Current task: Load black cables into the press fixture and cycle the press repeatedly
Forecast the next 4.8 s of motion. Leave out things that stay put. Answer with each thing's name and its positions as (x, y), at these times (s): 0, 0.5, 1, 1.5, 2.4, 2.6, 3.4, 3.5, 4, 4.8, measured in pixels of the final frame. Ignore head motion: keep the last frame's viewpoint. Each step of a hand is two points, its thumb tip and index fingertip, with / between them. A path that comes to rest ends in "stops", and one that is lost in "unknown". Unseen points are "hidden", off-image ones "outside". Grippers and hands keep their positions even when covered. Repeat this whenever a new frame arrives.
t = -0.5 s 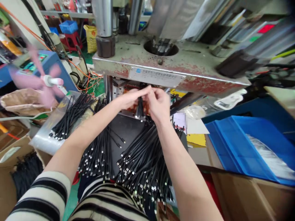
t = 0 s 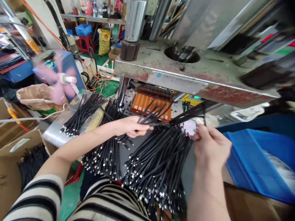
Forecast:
bunch of black cables: (151, 117) (70, 87) (86, 108) hidden hidden hidden hidden hidden hidden hidden
pair of black cables: (124, 141) (124, 141) (116, 129) (139, 85) (139, 101) (140, 100) (141, 97) stops
pair of black cables: hidden hidden hidden hidden hidden hidden hidden (171, 109) (183, 104) (155, 96)
left hand: (152, 128)/(149, 130) (86, 99)/(83, 96) (90, 110)/(82, 105) (131, 105)/(131, 105) (147, 92)/(147, 90) (147, 88)/(147, 87) (144, 104)/(141, 104) (161, 106)/(158, 107) (197, 79)/(181, 83) (143, 116)/(150, 108)
right hand: (195, 127)/(194, 129) (184, 154)/(181, 151) (116, 136)/(118, 139) (140, 91)/(140, 97) (142, 98)/(144, 98) (143, 100)/(147, 98) (174, 128)/(174, 125) (171, 125)/(168, 125) (146, 121)/(143, 122) (149, 98)/(148, 95)

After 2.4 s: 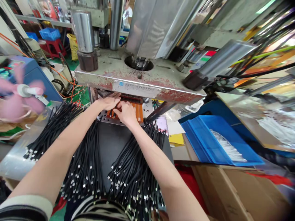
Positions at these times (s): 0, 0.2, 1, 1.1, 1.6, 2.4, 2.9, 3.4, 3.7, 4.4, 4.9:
pair of black cables: hidden hidden hidden (130, 122) (132, 121) (125, 104) (121, 107) stops
pair of black cables: hidden hidden hidden hidden hidden hidden hidden hidden hidden (144, 118) (146, 104)
left hand: (120, 98)/(120, 96) (119, 95)/(120, 93) (114, 114)/(112, 114) (127, 115)/(126, 116) (147, 90)/(139, 93) (119, 123)/(124, 114) (126, 95)/(126, 95) (102, 120)/(100, 120) (102, 111)/(102, 113) (161, 110)/(151, 110) (158, 100)/(156, 97)
right hand: (116, 105)/(118, 105) (117, 107)/(121, 105) (146, 130)/(147, 126) (142, 130)/(140, 129) (119, 130)/(117, 131) (122, 104)/(121, 101) (123, 104)/(123, 104) (143, 133)/(144, 137) (137, 131)/(135, 132) (137, 124)/(129, 128) (132, 107)/(132, 109)

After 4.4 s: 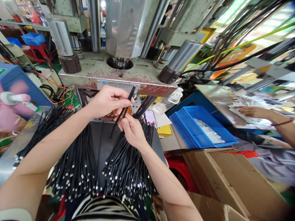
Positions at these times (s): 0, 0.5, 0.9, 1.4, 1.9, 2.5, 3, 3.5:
pair of black cables: (124, 112) (129, 101) (122, 102) (117, 106) stops
pair of black cables: hidden hidden hidden hidden hidden (116, 128) (131, 117) (132, 100)
left hand: (137, 103)/(131, 105) (136, 95)/(135, 93) (116, 122)/(122, 114) (123, 93)/(122, 92) (102, 126)/(99, 124) (114, 128)/(117, 127) (138, 109)/(130, 113) (140, 97)/(140, 91)
right hand: (121, 118)/(116, 124) (120, 105)/(120, 108) (120, 103)/(117, 100) (119, 105)/(121, 106) (135, 133)/(137, 138) (123, 129)/(124, 129) (131, 115)/(129, 116) (128, 104)/(128, 106)

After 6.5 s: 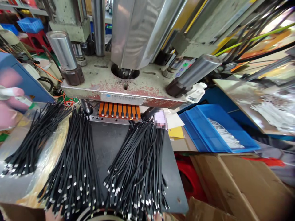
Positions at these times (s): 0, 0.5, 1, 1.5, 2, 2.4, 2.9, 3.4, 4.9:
pair of black cables: hidden hidden hidden hidden hidden (118, 125) (115, 122) (94, 129) (85, 139)

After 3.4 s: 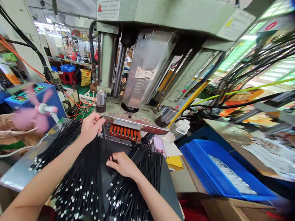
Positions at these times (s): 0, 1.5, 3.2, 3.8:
pair of black cables: (106, 142) (95, 152) (108, 165) (108, 165)
left hand: (105, 119)/(99, 121) (85, 131)/(82, 131) unknown
right hand: (106, 162)/(111, 168) (163, 158)/(161, 158) (134, 121)/(135, 120) (138, 124)/(138, 127)

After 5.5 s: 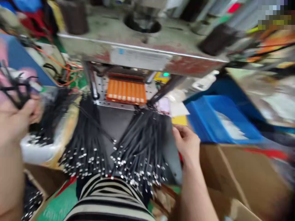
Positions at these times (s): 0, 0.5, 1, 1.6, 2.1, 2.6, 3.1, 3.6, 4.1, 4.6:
pair of black cables: (101, 129) (92, 123) (110, 86) (115, 88) (113, 90) (111, 88) (111, 88) hidden hidden hidden
pair of black cables: hidden hidden hidden hidden hidden hidden (109, 109) (121, 105) (130, 90) (132, 79)
right hand: (170, 128)/(168, 126) (97, 130)/(99, 132) (110, 76)/(111, 77) (115, 79)/(115, 78) (119, 88)/(122, 87) (147, 114)/(146, 118) (120, 118)/(114, 117) (123, 104)/(121, 110) (123, 99)/(122, 105) (119, 91)/(120, 95)

